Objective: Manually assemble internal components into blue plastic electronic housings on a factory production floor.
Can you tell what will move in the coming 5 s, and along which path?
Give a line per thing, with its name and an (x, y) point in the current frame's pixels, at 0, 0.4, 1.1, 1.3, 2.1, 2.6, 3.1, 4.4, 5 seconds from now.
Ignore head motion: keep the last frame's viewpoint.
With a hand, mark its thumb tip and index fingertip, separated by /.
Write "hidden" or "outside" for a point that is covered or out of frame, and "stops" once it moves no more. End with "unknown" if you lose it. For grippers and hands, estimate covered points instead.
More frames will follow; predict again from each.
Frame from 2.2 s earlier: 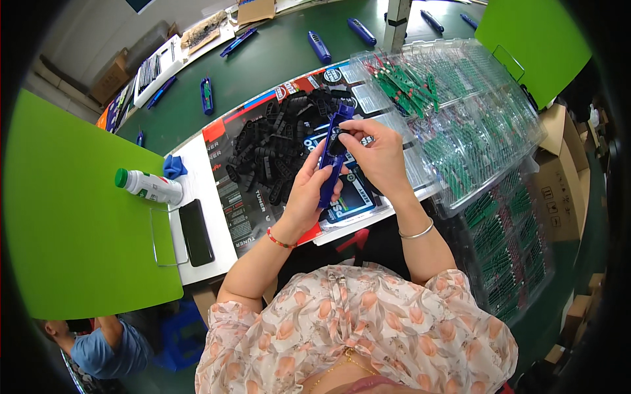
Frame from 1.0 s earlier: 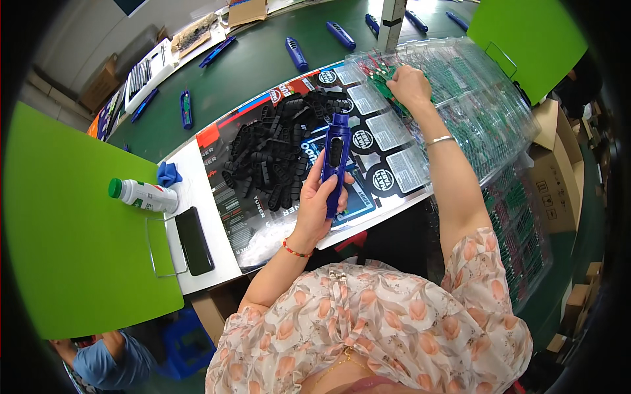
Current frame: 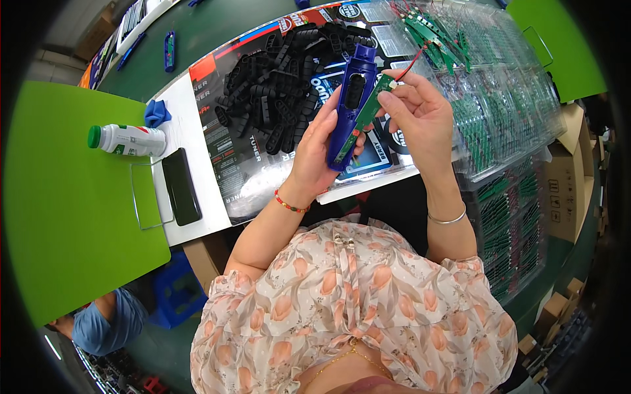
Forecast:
blue plastic housing: (350, 106) (355, 108) (356, 116) (357, 117) (359, 126) (366, 122) (276, 58) (165, 24) (165, 24)
blue plastic housing: outside outside outside outside outside outside outside (247, 4) (337, 93)
green circuit board with wires: (365, 116) (361, 115) (357, 120) (356, 121) (357, 129) (368, 120) (276, 48) (164, 22) (164, 22)
black plastic button insert: hidden hidden hidden hidden hidden hidden hidden (358, 78) (339, 86)
left hand: (332, 112)/(343, 86) (339, 113)/(350, 88) (340, 117)/(352, 93) (339, 118)/(352, 93) (337, 115)/(353, 97) (345, 121)/(351, 97) (274, 69)/(264, 44) (255, 11)/(271, 7) (322, 98)/(328, 73)
right hand: (382, 96)/(384, 73) (378, 97)/(378, 77) (381, 97)/(380, 81) (381, 98)/(381, 83) (376, 102)/(374, 85) (371, 101)/(368, 83) (361, 107)/(371, 72) (367, 76)/(363, 69) (346, 83)/(351, 68)

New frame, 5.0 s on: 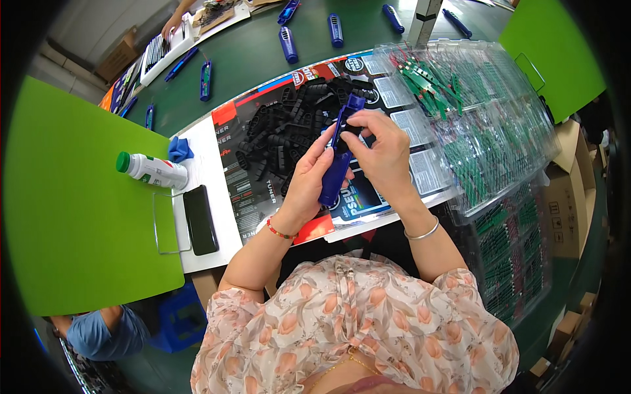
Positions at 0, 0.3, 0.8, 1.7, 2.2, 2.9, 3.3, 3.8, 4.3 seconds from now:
green circuit board with wires: hidden hidden hidden (390, 120) (360, 156) (349, 164) (351, 151) stops
left hand: (330, 149)/(335, 126) (336, 154)/(340, 130) (331, 149)/(337, 129) (332, 154)/(340, 134) (330, 153)/(343, 133) (331, 153)/(344, 134) (346, 164)/(346, 137) (344, 165)/(341, 137) (343, 160)/(342, 135)
right hand: (350, 136)/(354, 122) (354, 142)/(366, 112) (371, 115)/(377, 99) (406, 98)/(415, 77) (373, 143)/(378, 114) (362, 148)/(362, 124) (355, 151)/(361, 121) (348, 145)/(349, 135) (354, 145)/(362, 128)

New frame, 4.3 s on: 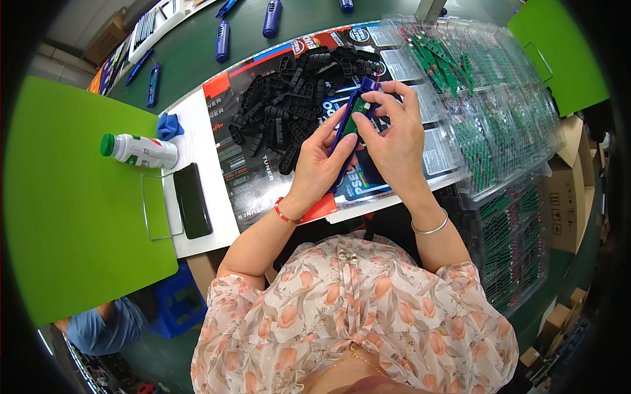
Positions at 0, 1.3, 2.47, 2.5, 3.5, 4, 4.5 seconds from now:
blue plastic housing: (353, 128) (344, 114) (347, 135) (345, 137) (351, 131) (351, 141) (222, 31)
green circuit board with wires: (355, 120) (361, 109) (351, 138) (348, 140) (350, 127) (353, 132) (219, 24)
left hand: (349, 134)/(346, 108) (347, 139)/(334, 103) (336, 124)/(343, 104) (331, 121)/(345, 104) (350, 141)/(345, 108) (348, 138)/(346, 114) (230, 37)/(224, 29)
right hand: (361, 119)/(371, 101) (348, 109)/(363, 81) (362, 108)/(363, 98) (361, 108)/(362, 97) (359, 115)/(359, 107) (355, 117)/(357, 108) (356, 137)/(356, 124)

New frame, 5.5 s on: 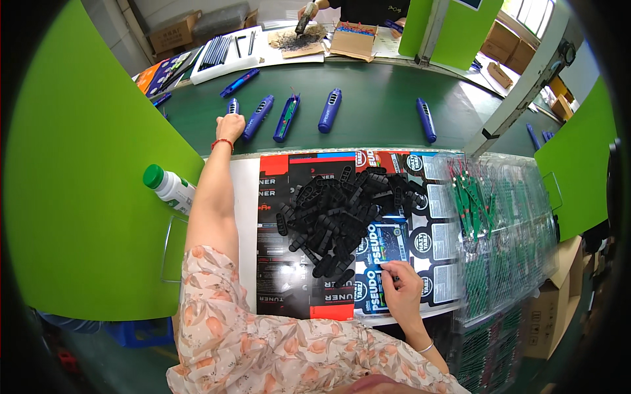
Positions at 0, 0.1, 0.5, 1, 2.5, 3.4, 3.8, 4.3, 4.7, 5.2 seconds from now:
blue plastic housing: (233, 109) (237, 109) (237, 132) (224, 196) (220, 189) stops
blue plastic housing: (257, 117) (264, 114) (259, 128) (272, 208) stops
blue plastic housing: (330, 110) (330, 110) (330, 110) (330, 110) (383, 255) (396, 268) (392, 271) (394, 274) (395, 280) (397, 283)
green circuit board with wires: hidden hidden hidden hidden hidden hidden hidden (442, 297) (403, 300) (401, 298)
left hand: (244, 116)/(241, 122) (255, 117)/(244, 124) (256, 141)/(236, 148) (242, 209)/(236, 209) (370, 261)/(374, 237) (376, 267)/(385, 247) (370, 264)/(379, 249) (374, 263)/(383, 246) (371, 269)/(381, 249) (372, 269)/(383, 250)
right hand: (385, 273)/(384, 267) (386, 273)/(385, 268) (382, 273)/(381, 269) (381, 263)/(384, 255) (401, 246)/(405, 235) (453, 229)/(458, 215) (468, 186)/(470, 180) (459, 247)/(464, 225) (415, 266)/(421, 251) (409, 263)/(412, 247)

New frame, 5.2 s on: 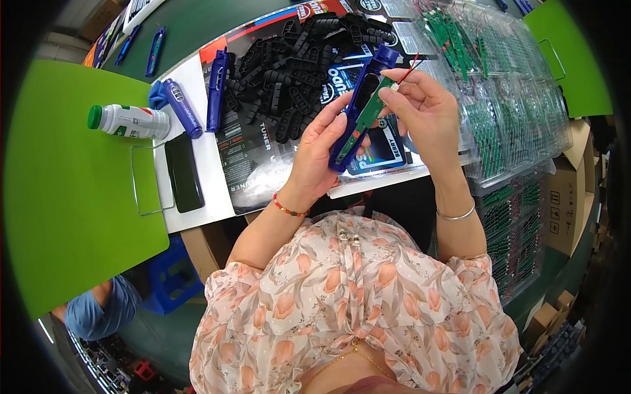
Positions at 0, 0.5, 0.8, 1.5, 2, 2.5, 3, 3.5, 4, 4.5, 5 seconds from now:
blue plastic housing: (362, 108) (366, 111) (356, 71) outside (176, 25) stops
blue plastic housing: outside outside outside outside outside (377, 93) (384, 104) (393, 98) (387, 100) (376, 106) (373, 103)
green circuit board with wires: (366, 118) (367, 103) (357, 64) outside (177, 23) stops
green circuit board with wires: hidden hidden hidden hidden hidden hidden hidden hidden (496, 41) (401, 115) (383, 117)
black plastic button insert: hidden hidden hidden hidden (396, 60) (373, 78) (377, 88) (375, 85) (371, 86) (378, 89) (376, 87)
left hand: (340, 114)/(352, 93) (359, 125)/(355, 94) (334, 89)/(327, 61) (219, 7)/(212, 5) outside (342, 91)/(354, 78) (353, 112)/(359, 87) (353, 105)/(359, 83) (349, 106)/(354, 85) (352, 109)/(359, 87) (350, 113)/(359, 87)
right hand: (384, 94)/(382, 75) (372, 103)/(395, 56) (368, 88)/(405, 46) (359, 43)/(366, 28) (384, 60)/(393, 39) (376, 77)/(382, 56) (380, 91)/(405, 53) (456, 45)/(464, 33) (497, 39)/(501, 35) (419, 97)/(424, 70) (402, 100)/(409, 78)

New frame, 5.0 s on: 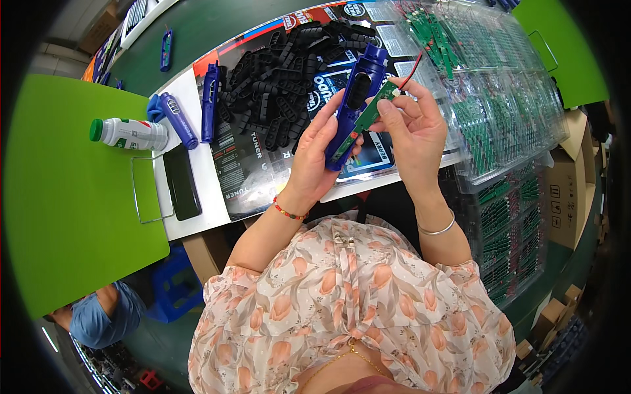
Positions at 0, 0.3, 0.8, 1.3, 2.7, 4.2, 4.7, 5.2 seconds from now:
blue plastic housing: (209, 102) (209, 102) (209, 102) (209, 102) hidden (323, 117) (331, 105) (334, 105)
blue plastic housing: (355, 107) (356, 110) (355, 115) (350, 119) (240, 4) (197, 18) stops
green circuit board with wires: (365, 120) (360, 118) (353, 117) (347, 121) (239, 0) (198, 17) stops
black plastic button insert: hidden hidden hidden hidden hidden (328, 109) (339, 95) (336, 94)
left hand: (334, 118)/(343, 92) (335, 119)/(344, 94) (330, 121)/(343, 96) (326, 123)/(340, 99) (236, 8)/(235, 5) (340, 138)/(320, 91) (330, 121)/(324, 89) (334, 112)/(325, 81)
right hand: (382, 103)/(389, 80) (377, 102)/(381, 79) (374, 94)/(373, 76) (370, 99)/(367, 81) (368, 58)/(362, 44) (334, 101)/(334, 88) (342, 101)/(344, 89) (436, 30)/(442, 30)

